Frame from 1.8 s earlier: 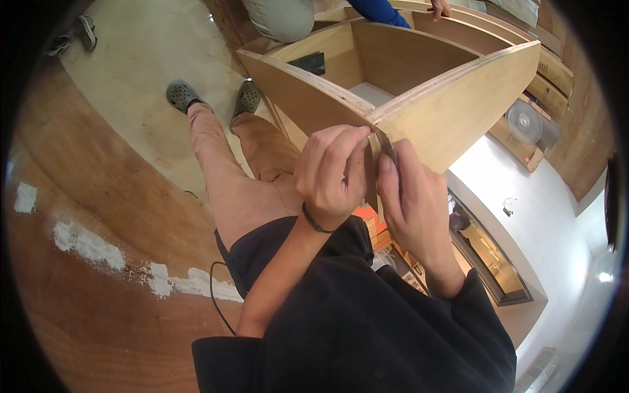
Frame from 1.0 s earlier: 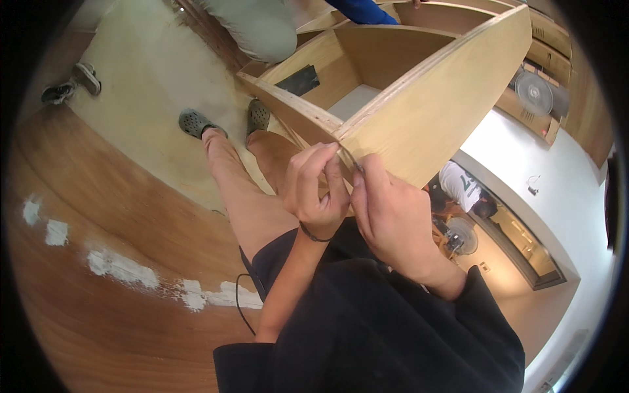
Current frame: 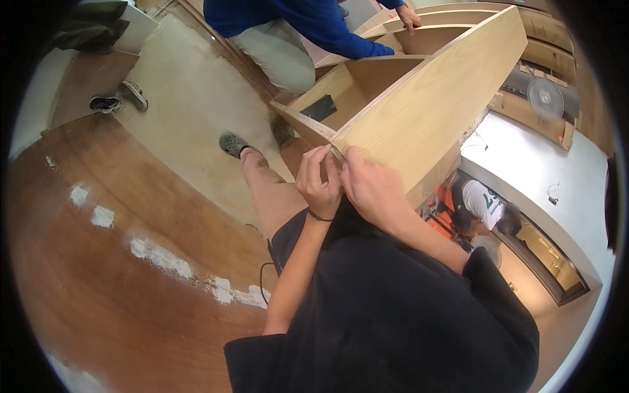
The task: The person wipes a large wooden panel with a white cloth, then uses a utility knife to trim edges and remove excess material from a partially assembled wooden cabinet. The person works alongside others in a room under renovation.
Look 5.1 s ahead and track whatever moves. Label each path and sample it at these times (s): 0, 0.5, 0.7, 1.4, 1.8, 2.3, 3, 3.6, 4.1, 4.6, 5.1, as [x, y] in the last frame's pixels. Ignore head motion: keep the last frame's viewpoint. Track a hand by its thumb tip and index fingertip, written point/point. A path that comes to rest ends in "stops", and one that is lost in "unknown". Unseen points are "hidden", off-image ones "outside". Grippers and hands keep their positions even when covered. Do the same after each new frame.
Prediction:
utility knife: [342, 158] [341, 162] [343, 163] [347, 163] [345, 160] [344, 156] [345, 153] [356, 151] [358, 166] [352, 158] [353, 161]
left hand: [329, 153]/[327, 147] [335, 152]/[326, 150] [339, 153]/[328, 151] [335, 148]/[332, 150] [343, 151]/[331, 151] [335, 150]/[332, 149] [338, 152]/[334, 149] [337, 152]/[335, 147] [327, 156]/[328, 146] [336, 158]/[335, 156] [340, 161]/[339, 158]
right hand: [345, 169]/[354, 167] [343, 172]/[351, 167] [345, 173]/[353, 169] [350, 172]/[357, 169] [347, 172]/[354, 166] [347, 170]/[354, 162] [347, 166]/[353, 155] [352, 167]/[361, 163] stops

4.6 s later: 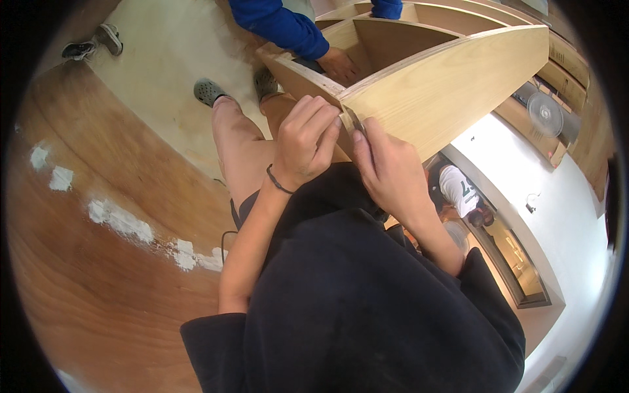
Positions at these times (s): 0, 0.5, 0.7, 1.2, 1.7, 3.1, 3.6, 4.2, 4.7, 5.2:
utility knife: [357, 124] [357, 127] [354, 129] [344, 135] [345, 132] [360, 135] [366, 132] [375, 131] stops
left hand: [336, 121]/[335, 118] [340, 124]/[339, 121] [338, 123]/[338, 121] [331, 129]/[334, 126] [331, 127]/[332, 126] [336, 122]/[336, 113] [344, 125]/[347, 121] [355, 125]/[355, 122] [357, 126]/[356, 123] [356, 133]/[355, 127]
right hand: [355, 138]/[367, 140] [356, 139]/[367, 140] [352, 143]/[363, 142] [347, 149]/[357, 145] [347, 146]/[358, 143] [360, 148]/[369, 151] [361, 143]/[372, 146] [371, 144]/[378, 146] stops

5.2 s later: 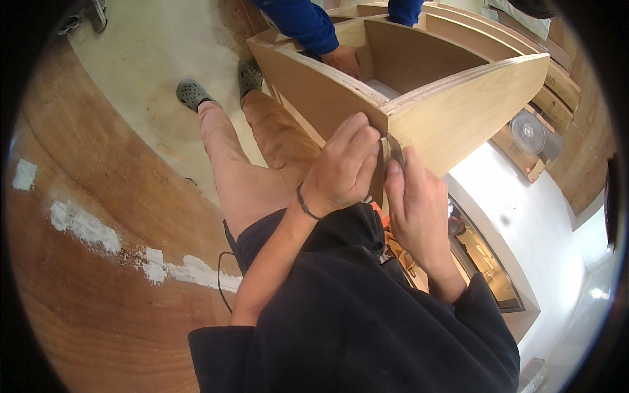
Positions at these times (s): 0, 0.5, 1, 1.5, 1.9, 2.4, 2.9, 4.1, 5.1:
utility knife: [396, 152] [390, 151] [384, 149] [393, 163] [382, 161] [378, 159] stops
left hand: [373, 150]/[374, 143] [367, 155]/[367, 148] [361, 156]/[360, 151] [354, 140]/[358, 132] [355, 138]/[358, 137] [354, 138]/[363, 133] [349, 140]/[360, 132] [349, 137]/[359, 129] [357, 140]/[363, 136]
right hand: [388, 168]/[395, 167] [383, 167]/[391, 161] [377, 166]/[388, 162] [387, 174]/[396, 173] [378, 174]/[388, 178] [376, 173]/[385, 175] [374, 173]/[382, 176] [374, 176]/[385, 176] [374, 176]/[386, 172]

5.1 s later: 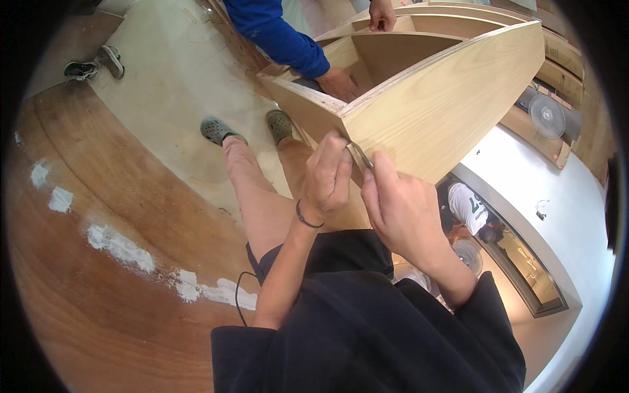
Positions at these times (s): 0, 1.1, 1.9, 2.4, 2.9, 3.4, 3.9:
utility knife: [366, 161] [386, 166] [373, 168] [382, 161] stops
left hand: [345, 149]/[351, 145] [344, 153]/[345, 147] [348, 155]/[350, 153] [360, 157]/[359, 154] [362, 155]/[362, 153] [364, 156]/[364, 155] [362, 163]/[362, 158]
right hand: [365, 180]/[378, 175] [381, 184]/[389, 178] [372, 180]/[382, 179] [377, 175]/[386, 177] stops

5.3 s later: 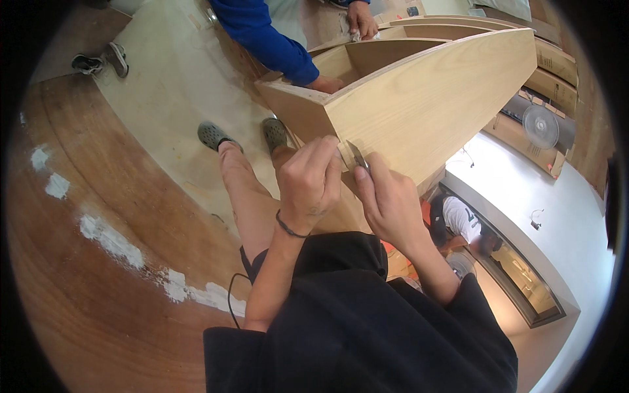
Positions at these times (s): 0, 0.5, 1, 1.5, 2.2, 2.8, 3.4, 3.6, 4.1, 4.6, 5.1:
utility knife: [360, 159] [357, 158] [358, 158] [357, 156] [378, 166] [363, 168] [357, 169] [357, 170] [348, 173] [343, 169] [364, 178]
left hand: [334, 151]/[336, 145] [334, 149]/[336, 144] [339, 149]/[340, 145] [339, 150]/[339, 146] [339, 157]/[342, 148] [340, 157]/[339, 157] [339, 156]/[340, 160] [337, 157]/[340, 161] [332, 160]/[340, 157] [330, 165]/[334, 163] [330, 161]/[332, 152]
right hand: [356, 172]/[366, 175] [356, 172]/[369, 176] [356, 174]/[370, 176] [356, 174]/[369, 173] [371, 182]/[379, 181] [360, 178]/[373, 182] [358, 184]/[370, 185] [358, 185]/[368, 186] [352, 187]/[362, 186] [348, 186]/[360, 183] [361, 191]/[373, 193]

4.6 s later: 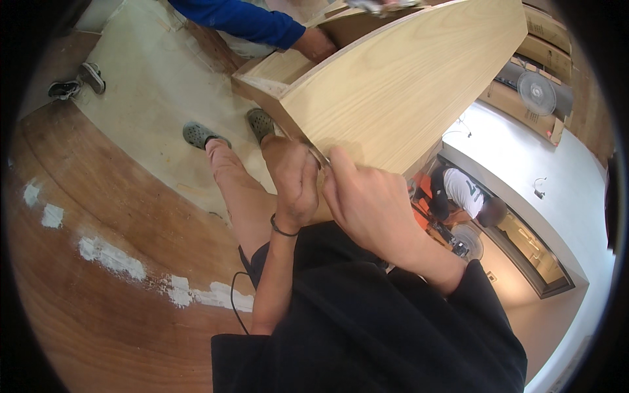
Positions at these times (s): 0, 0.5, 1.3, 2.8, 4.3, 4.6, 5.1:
utility knife: [321, 158] [346, 166] [330, 165] [352, 171] [339, 169] [339, 167] [336, 161]
left hand: [309, 154]/[315, 152] [307, 150]/[308, 141] [310, 155]/[312, 152] [315, 159]/[314, 147] [321, 155]/[321, 155] [321, 156]/[321, 156] [325, 158]/[325, 158]
right hand: [329, 176]/[342, 172] [343, 181]/[358, 181] [335, 179]/[347, 180] [351, 183]/[359, 180] [340, 183]/[354, 183] [340, 182]/[352, 180] [339, 177]/[351, 173]

